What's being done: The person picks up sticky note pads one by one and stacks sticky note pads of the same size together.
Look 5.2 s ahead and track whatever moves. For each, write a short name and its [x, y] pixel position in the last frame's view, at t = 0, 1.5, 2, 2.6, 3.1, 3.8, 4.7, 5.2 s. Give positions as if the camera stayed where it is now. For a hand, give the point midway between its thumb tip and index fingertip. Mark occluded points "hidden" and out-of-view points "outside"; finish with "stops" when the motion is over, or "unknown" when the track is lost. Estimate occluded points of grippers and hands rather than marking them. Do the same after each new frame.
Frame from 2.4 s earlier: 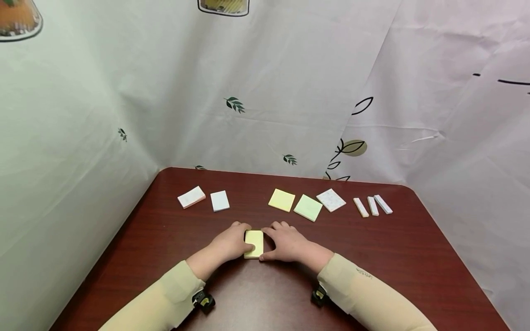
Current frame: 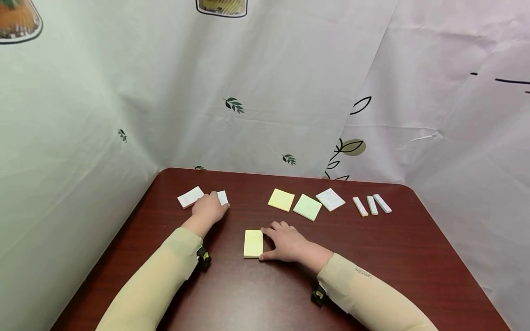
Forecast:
light blue rectangular sticky note pad: [219, 200] [223, 202] [221, 200] [220, 197] [218, 205] [220, 218] [227, 241] [228, 244]
left hand: [214, 202] [217, 208] [223, 203] [217, 207] [213, 202] [213, 209] [218, 238] [220, 241]

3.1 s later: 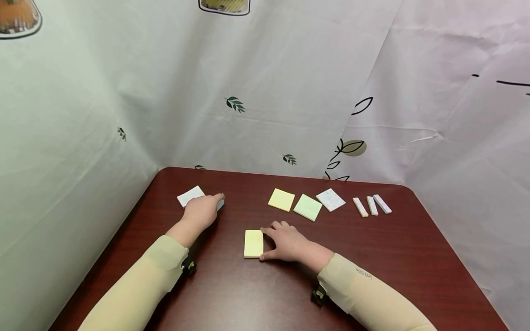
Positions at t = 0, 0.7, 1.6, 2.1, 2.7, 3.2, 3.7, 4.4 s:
light blue rectangular sticky note pad: [219, 205] [221, 218] [228, 241] stops
left hand: [213, 202] [213, 209] [219, 238] [220, 242] stops

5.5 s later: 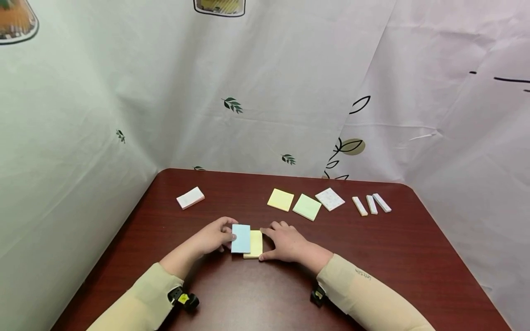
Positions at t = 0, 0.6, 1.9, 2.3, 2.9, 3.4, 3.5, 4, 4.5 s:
light blue rectangular sticky note pad: [241, 238] [246, 242] [253, 243] stops
left hand: [231, 233] [237, 238] [243, 239] [244, 240] [243, 240] [244, 240] [245, 240] [245, 239] [240, 231]

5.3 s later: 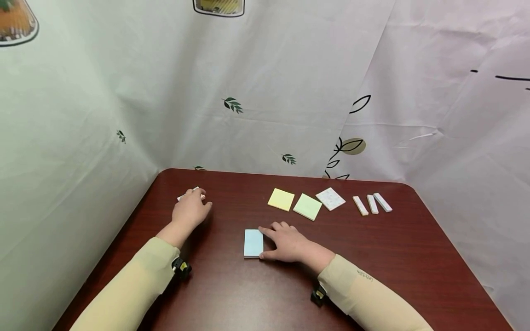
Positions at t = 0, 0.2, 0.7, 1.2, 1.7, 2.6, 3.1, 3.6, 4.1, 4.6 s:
pink rectangular sticky note pad: [190, 196] [190, 196] [193, 196] [193, 196] [193, 197] [201, 206] [205, 223] [214, 233] [218, 239] [221, 242]
left hand: [200, 200] [193, 198] [188, 196] [188, 196] [186, 198] [195, 209] [202, 224] [210, 235] [215, 242] [218, 245]

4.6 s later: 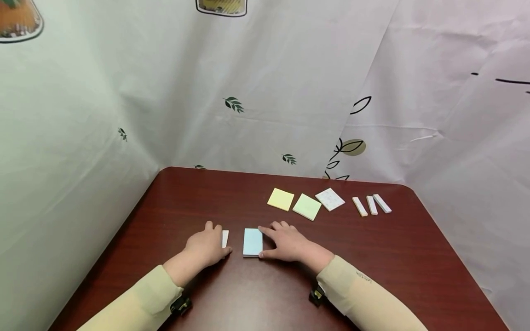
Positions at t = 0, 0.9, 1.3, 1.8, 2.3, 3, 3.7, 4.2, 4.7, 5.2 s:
pink rectangular sticky note pad: [221, 241] [223, 242] [224, 241] [226, 239] [225, 234] [218, 225] [215, 236] [222, 238] stops
left hand: [218, 244] [217, 241] [218, 242] [218, 242] [217, 237] [209, 232] [207, 230] [212, 234] stops

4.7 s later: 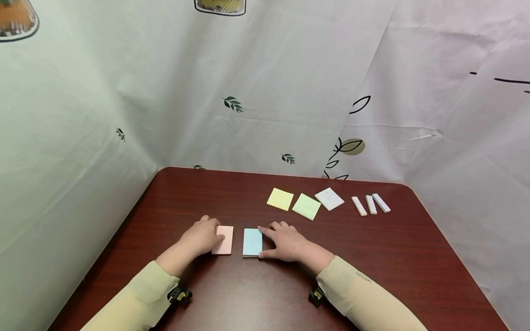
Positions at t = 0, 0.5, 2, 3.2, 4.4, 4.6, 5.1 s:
pink rectangular sticky note pad: [223, 240] [222, 241] [223, 242] [225, 238] [239, 233] [246, 238] [246, 239]
left hand: [215, 234] [215, 235] [214, 244] [215, 234] [230, 225] [236, 230] [238, 234]

